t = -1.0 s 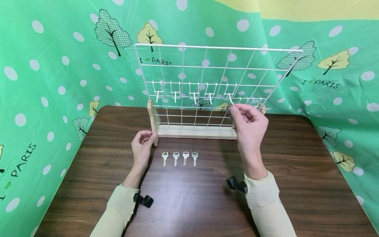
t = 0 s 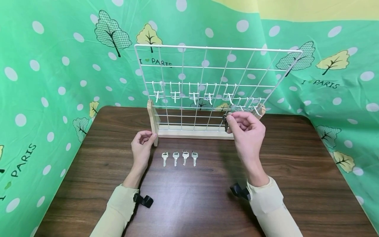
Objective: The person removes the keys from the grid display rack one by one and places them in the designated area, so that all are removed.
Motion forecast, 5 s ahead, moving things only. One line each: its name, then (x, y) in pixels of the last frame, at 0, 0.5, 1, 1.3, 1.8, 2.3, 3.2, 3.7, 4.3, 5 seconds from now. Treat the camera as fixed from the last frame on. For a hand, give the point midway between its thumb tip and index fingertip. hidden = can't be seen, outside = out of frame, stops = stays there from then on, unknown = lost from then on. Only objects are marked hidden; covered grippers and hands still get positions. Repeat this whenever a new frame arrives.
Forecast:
silver key: (226, 122) (222, 128) (218, 134) (216, 139) (212, 144) (207, 150) (204, 157) stops
right hand: (236, 116) (232, 123) (228, 130) (226, 135) (221, 141) (216, 145) (213, 153) stops

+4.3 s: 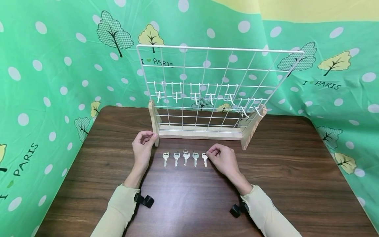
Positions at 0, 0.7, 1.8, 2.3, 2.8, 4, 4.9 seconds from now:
right hand: (214, 154) (214, 153) (224, 139) (236, 132) (248, 123) (248, 114) (253, 118)

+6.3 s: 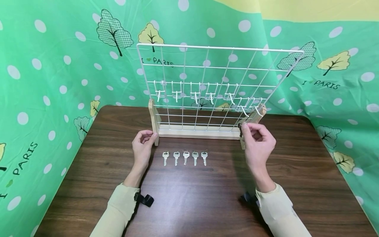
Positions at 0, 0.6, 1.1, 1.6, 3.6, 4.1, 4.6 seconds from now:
silver key: (240, 129) (233, 136) (228, 140) (222, 147) (215, 156) stops
right hand: (251, 125) (244, 133) (238, 137) (233, 143) (225, 153) stops

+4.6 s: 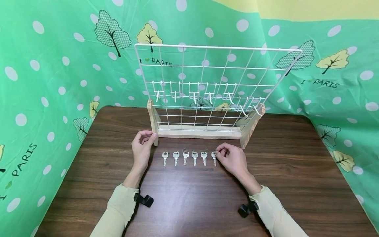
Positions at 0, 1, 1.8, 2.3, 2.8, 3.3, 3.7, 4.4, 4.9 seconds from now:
right hand: (224, 153) (224, 151) (230, 143) (235, 139) (245, 133) (259, 124) (264, 117) (265, 110) (262, 109)

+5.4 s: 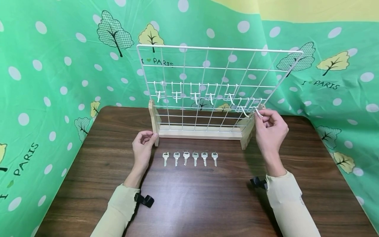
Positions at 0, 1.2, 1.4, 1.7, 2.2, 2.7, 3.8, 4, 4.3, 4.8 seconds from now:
silver key: (254, 119) (259, 123) (260, 123) (260, 124) (260, 126) (257, 129) (245, 139) (242, 142) (239, 144) (235, 148)
right hand: (264, 112) (271, 119) (272, 119) (273, 120) (273, 123) (271, 125) (258, 135) (254, 137) (251, 139) (246, 142)

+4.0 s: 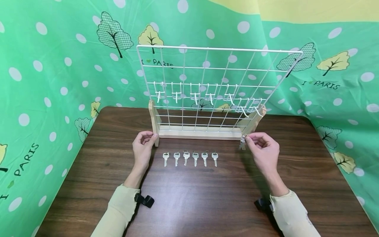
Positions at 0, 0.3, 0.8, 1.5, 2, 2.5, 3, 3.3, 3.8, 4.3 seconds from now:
silver key: (242, 142) (239, 144) (235, 148) (228, 154) (225, 157) (224, 158) (223, 158) (223, 159) (224, 159) hidden
right hand: (254, 137) (251, 139) (246, 143) (238, 149) (233, 153) stops

